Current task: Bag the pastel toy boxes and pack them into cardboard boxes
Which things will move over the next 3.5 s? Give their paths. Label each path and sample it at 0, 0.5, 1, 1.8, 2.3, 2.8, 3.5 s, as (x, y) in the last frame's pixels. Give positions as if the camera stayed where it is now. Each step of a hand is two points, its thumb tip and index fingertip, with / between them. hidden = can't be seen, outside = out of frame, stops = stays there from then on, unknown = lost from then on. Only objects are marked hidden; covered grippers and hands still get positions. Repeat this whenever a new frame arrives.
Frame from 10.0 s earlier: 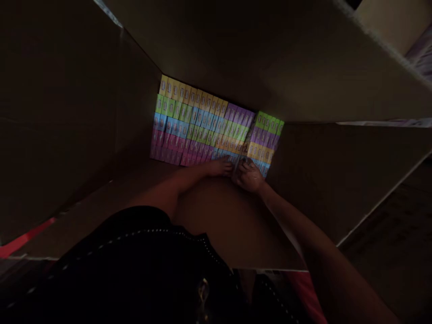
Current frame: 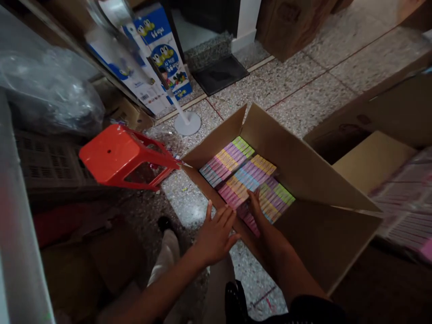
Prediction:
left hand: (239, 234)/(237, 212) (241, 232)/(239, 210) (133, 248)/(140, 229) outside outside outside unknown

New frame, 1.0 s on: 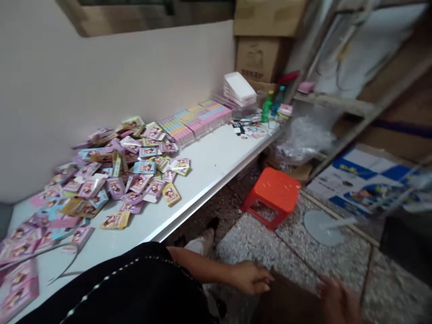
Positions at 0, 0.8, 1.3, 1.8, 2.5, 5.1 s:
bagged pastel box bundle, purple end row: (177, 131) (177, 131) (187, 142) (192, 146) (194, 156) hidden
bagged pastel box bundle, blue end row: (192, 122) (185, 119) (200, 127) (207, 134) stops
left hand: (267, 294)/(274, 286) (183, 158)/(186, 163) (184, 147)/(188, 154) (188, 143)/(186, 146) (177, 154)/(181, 154) (231, 197)/(234, 199)
right hand: (308, 249)/(307, 249) (195, 136)/(195, 137) (209, 144)/(210, 147) (203, 149)/(207, 147) (208, 148)/(217, 151) (250, 175)/(249, 178)

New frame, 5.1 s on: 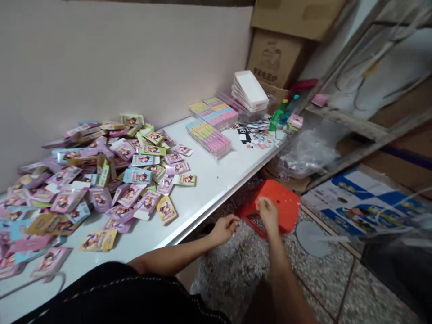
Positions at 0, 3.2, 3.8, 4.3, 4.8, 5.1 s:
bagged pastel box bundle, blue end row: (209, 138) outside outside outside outside outside
right hand: (261, 198)/(257, 199) outside outside outside outside outside

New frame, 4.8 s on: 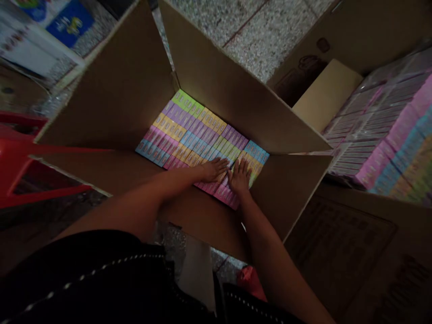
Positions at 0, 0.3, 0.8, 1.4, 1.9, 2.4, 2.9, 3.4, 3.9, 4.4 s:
left hand: (221, 181)/(230, 174) (222, 194)/(233, 180) (211, 187)/(225, 177) (205, 189)/(219, 179) (202, 187)/(217, 183) (203, 187)/(210, 192) stops
right hand: (229, 170)/(238, 160) (237, 168)/(242, 159) (232, 169)/(242, 159) (226, 180)/(232, 166) (226, 181)/(231, 169) (226, 181)/(230, 171) (225, 181)/(226, 176) (216, 186)/(220, 187) (214, 191)/(214, 188) unknown

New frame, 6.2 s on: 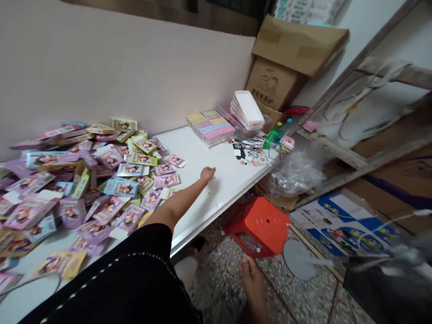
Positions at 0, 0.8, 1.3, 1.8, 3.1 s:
bagged pastel box bundle, orange end row: (205, 129) (204, 142) (217, 171) hidden outside
left hand: (216, 169)/(214, 173) (203, 169)/(200, 173) (209, 177)/(209, 175) outside outside
right hand: (241, 250)/(237, 247) (232, 174)/(233, 178) (224, 192)/(227, 189) unknown

